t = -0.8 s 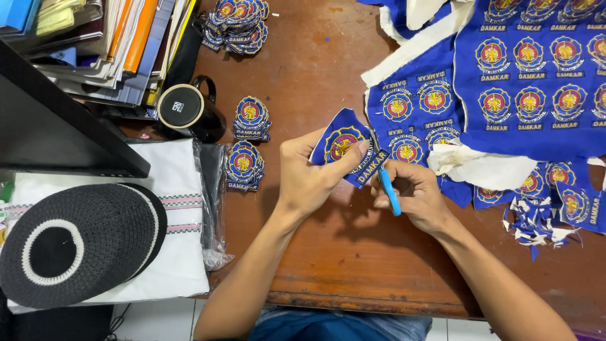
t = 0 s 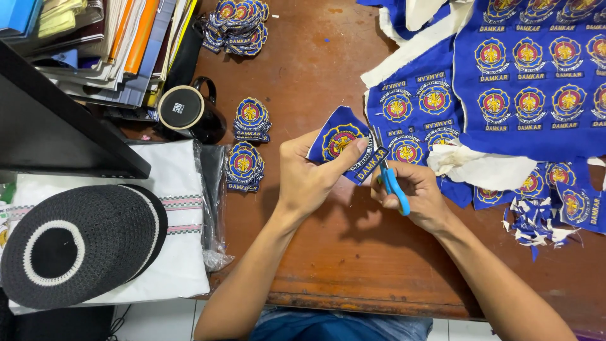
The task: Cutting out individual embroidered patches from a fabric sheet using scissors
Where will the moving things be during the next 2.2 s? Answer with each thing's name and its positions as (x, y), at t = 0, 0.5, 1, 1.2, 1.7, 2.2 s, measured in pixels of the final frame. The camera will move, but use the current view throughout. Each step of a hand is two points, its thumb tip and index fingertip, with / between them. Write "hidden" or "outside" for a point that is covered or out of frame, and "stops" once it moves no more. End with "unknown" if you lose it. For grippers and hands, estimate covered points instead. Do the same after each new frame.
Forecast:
left hand: (363, 144)/(357, 140) (365, 151)/(360, 144) (371, 153)/(366, 147) (371, 153)/(365, 147) (365, 148)/(360, 143) (363, 142)/(358, 139)

